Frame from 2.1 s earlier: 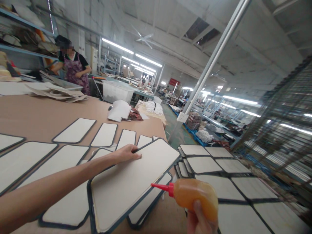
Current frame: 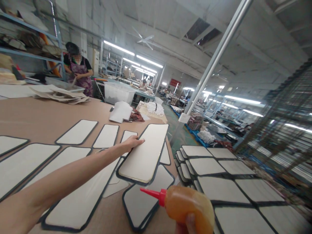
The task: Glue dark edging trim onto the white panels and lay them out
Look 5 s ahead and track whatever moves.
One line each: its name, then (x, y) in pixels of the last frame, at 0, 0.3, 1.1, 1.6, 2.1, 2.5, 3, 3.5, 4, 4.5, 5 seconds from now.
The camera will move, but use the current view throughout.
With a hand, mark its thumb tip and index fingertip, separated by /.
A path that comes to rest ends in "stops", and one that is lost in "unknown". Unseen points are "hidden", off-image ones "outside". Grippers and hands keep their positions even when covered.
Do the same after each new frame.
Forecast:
glue squeeze bottle with red nozzle: hidden (198, 172) (185, 191) (193, 168) (190, 169) (191, 168) (194, 170) (190, 157) (207, 172) (218, 179) (206, 168)
white panel with dark edging: (145, 153) (147, 173) (148, 176) (144, 184) (140, 185) (137, 187) (140, 188) (143, 188) (153, 189) (164, 192) (156, 183)
left hand: (149, 141)/(143, 142) (152, 150)/(148, 149) (149, 160)/(153, 156) (142, 167)/(150, 162) unknown

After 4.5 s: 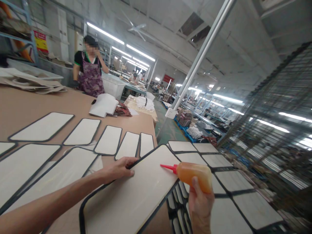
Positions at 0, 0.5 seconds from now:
glue squeeze bottle with red nozzle: (193, 175) (182, 164)
white panel with dark edging: (133, 194) (124, 185)
left hand: (135, 175)/(144, 169) (127, 167)/(136, 160)
right hand: (194, 176)/(199, 172) (182, 167)/(190, 165)

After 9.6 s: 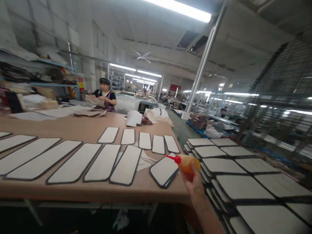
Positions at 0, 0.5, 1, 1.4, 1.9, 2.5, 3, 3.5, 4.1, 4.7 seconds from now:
glue squeeze bottle with red nozzle: (188, 164) (198, 155) (195, 146) (193, 148) (200, 149) (200, 150) (195, 139) (182, 138) (190, 140) (202, 147)
white panel with dark edging: (165, 169) (165, 169) (165, 169) (167, 169) (167, 167) (156, 174) (150, 157) (129, 159) (140, 163) (146, 162)
right hand: (193, 161)/(190, 161) (201, 152)/(199, 153) (198, 143)/(197, 145) (195, 145)/(195, 147) (202, 147)/(201, 147) (202, 146)/(202, 148) (198, 135)/(196, 136) (184, 135)/(183, 133) (194, 139)/(191, 136) (205, 146)/(203, 140)

